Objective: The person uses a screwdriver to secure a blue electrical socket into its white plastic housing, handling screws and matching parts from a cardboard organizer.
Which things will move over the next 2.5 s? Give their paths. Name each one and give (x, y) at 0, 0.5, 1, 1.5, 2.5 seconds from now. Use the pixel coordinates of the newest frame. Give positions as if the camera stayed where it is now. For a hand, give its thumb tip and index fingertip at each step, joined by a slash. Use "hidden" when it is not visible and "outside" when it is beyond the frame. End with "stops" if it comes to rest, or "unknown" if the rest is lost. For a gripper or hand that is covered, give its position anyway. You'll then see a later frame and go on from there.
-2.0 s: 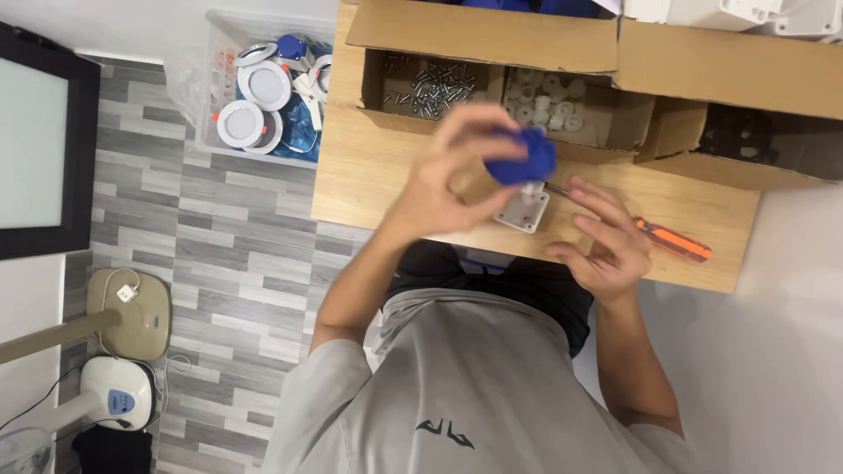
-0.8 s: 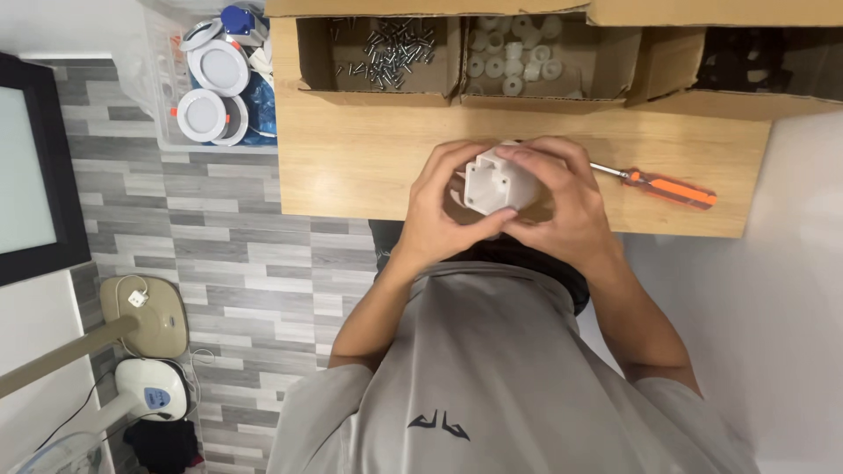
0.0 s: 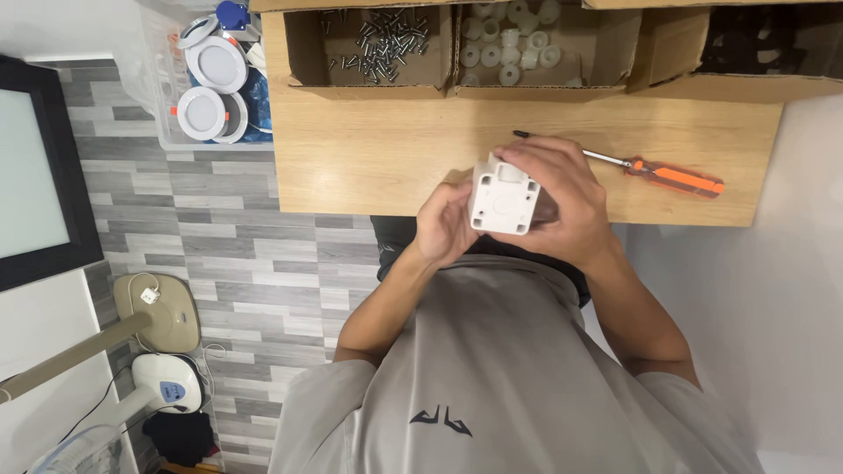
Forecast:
white plastic housing: (504, 199) (477, 170) (489, 166) (509, 166) (528, 174)
left hand: (467, 184)/(501, 181) (502, 196)/(461, 125) (504, 209)/(475, 129) (498, 207)/(473, 133) (518, 212)/(505, 148)
right hand: (474, 218)/(505, 152) (476, 220)/(501, 136) (503, 202)/(530, 136) (518, 221)/(550, 186) (515, 214)/(526, 159)

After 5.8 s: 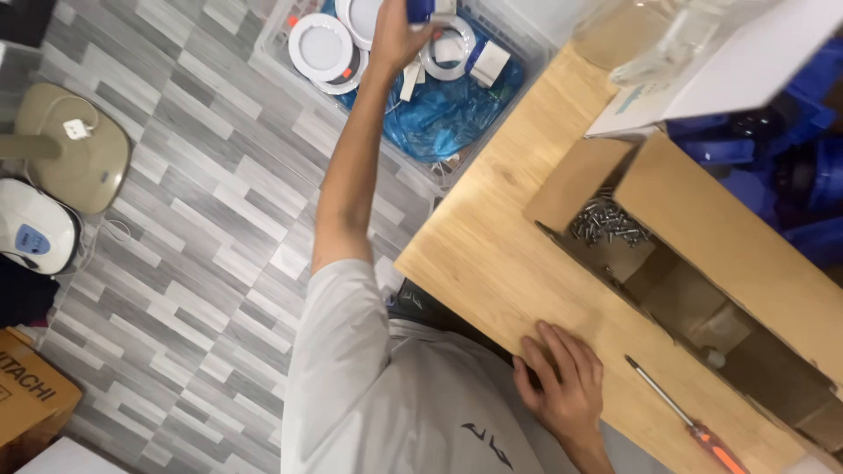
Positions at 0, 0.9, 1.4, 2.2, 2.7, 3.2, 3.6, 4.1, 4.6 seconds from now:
white housing with blue socket: (429, 11) outside outside outside outside outside outside outside outside
small white threaded cap: hidden (613, 435) (623, 443) hidden hidden (639, 451) (664, 454) (701, 458) (749, 464)
left hand: (442, 19)/outside (602, 457)/(638, 440) (627, 459)/(647, 456) outside (628, 450)/outside outside/(643, 441) (647, 473)/outside (651, 473)/(644, 434) outside/(750, 465)
right hand: (517, 354)/(524, 341) (584, 425)/(636, 418) (601, 439)/(642, 428) (593, 424)/(638, 421) (590, 426)/(640, 421) (597, 425)/(643, 420) (589, 422)/(642, 420) (587, 413)/(635, 410) (592, 425)/(642, 421)

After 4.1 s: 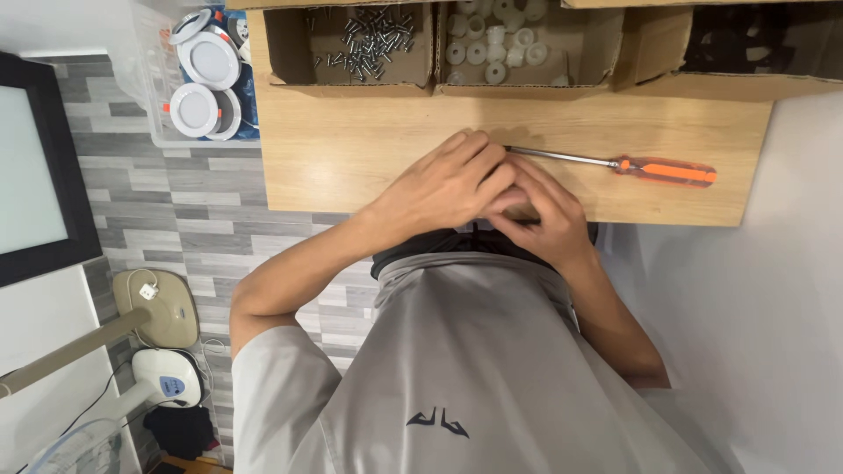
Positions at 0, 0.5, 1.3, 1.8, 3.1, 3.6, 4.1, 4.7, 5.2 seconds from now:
white housing with blue socket: (482, 193) (479, 186) (478, 191) (479, 187) (449, 168) stops
orange-handled screwdriver: (624, 165) (624, 165) (624, 165) (625, 167) (611, 211) (605, 212) (596, 214) stops
small white threaded cap: (486, 134) (479, 93) hidden hidden hidden hidden hidden hidden hidden
left hand: (520, 199)/(506, 174) (519, 111)/(477, 93) (558, 142)/(535, 137) (461, 199)/(492, 202) (471, 188)/(448, 148) (469, 185)/(449, 149) (468, 184)/(449, 151) (468, 183)/(449, 150) (460, 184)/(450, 149)
right hand: (479, 201)/(504, 164) (481, 207)/(504, 166) (483, 210)/(506, 172) (634, 186)/(667, 155) (663, 222)/(669, 210) (654, 215)/(659, 207) (651, 217)/(633, 200) (624, 233)/(642, 210) (623, 224)/(634, 212)

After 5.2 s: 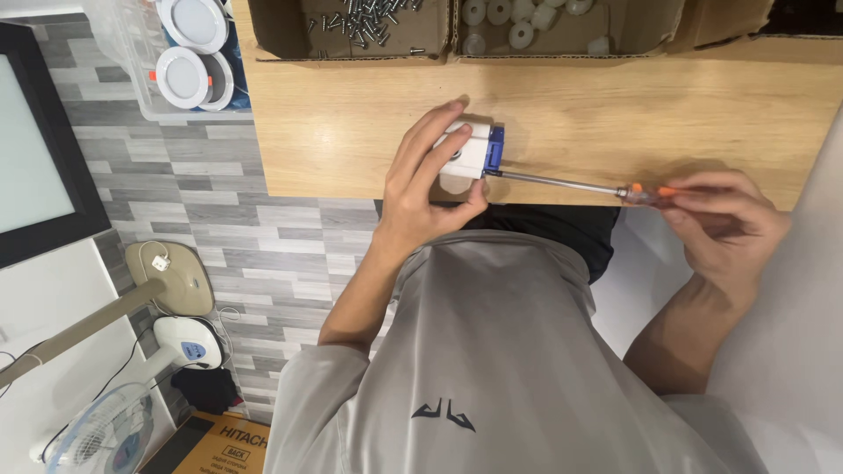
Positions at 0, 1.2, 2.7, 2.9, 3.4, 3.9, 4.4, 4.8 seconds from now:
orange-handled screwdriver: (634, 195) (632, 198) (644, 196) (644, 199) (643, 201) (649, 214) stops
right hand: (664, 209)/(678, 196) (664, 206)/(675, 184) (689, 193)/(674, 179) (673, 194)/(673, 188) (683, 187)/(676, 191) (680, 261)/(669, 181) (650, 228)/(674, 212) (713, 208)/(674, 193)

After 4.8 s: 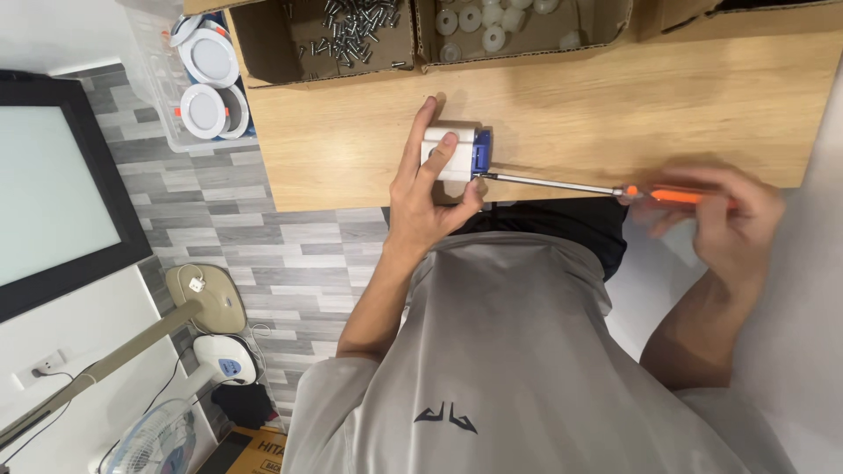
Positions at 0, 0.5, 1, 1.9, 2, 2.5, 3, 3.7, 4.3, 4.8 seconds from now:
orange-handled screwdriver: (630, 194) (636, 190) (666, 189) (683, 174) (683, 173) (673, 179) (653, 178) (642, 178) stops
left hand: (475, 171)/(455, 136) (479, 172)/(455, 136) (480, 178)/(472, 168) (486, 206)/(474, 130) (494, 198)/(475, 135) (501, 193)/(482, 150) (498, 180)/(482, 152) stops
right hand: (707, 190)/(665, 178) (660, 215)/(682, 207) (698, 213)/(718, 203) (737, 198)/(746, 178) (752, 190)/(755, 169) (758, 189)/(752, 174) (727, 181)/(731, 170) (702, 160)/(703, 176) (679, 199)/(705, 184) (677, 191)/(693, 181)

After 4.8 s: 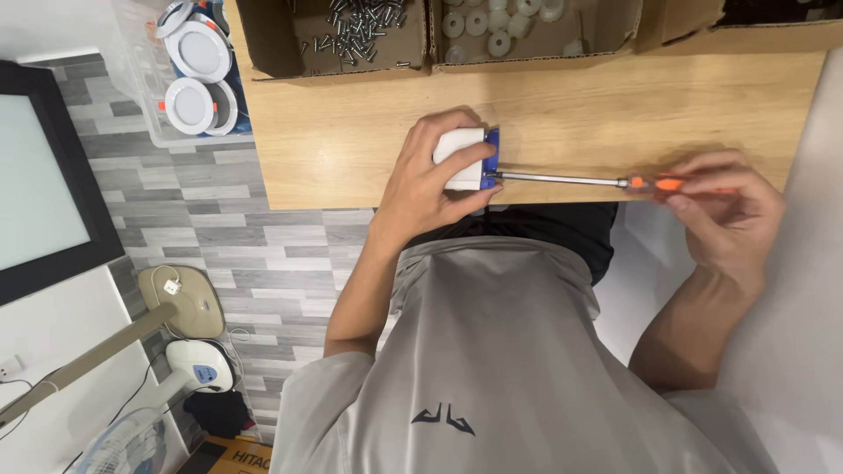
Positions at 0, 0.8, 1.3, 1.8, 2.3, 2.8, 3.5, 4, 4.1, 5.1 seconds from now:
orange-handled screwdriver: (636, 183) (638, 181) (634, 190) (629, 197) (630, 195) (633, 200) (634, 192) (634, 196) (636, 191) (639, 198)
left hand: (501, 178)/(492, 150) (504, 178)/(493, 148) (503, 177)/(493, 144) (504, 177)/(494, 144) (502, 176)/(492, 143) (501, 176)/(492, 144) (483, 171)/(492, 146) (484, 171)/(491, 144) (486, 171)/(490, 145) (493, 169)/(490, 149)
right hand: (670, 197)/(686, 187) (669, 195)/(691, 174) (673, 199)/(684, 186) (666, 191)/(670, 180) (698, 217)/(679, 169) (661, 216)/(678, 205) (665, 209)/(687, 196) (658, 210)/(677, 195) (658, 209)/(676, 196) (660, 219)/(677, 221)

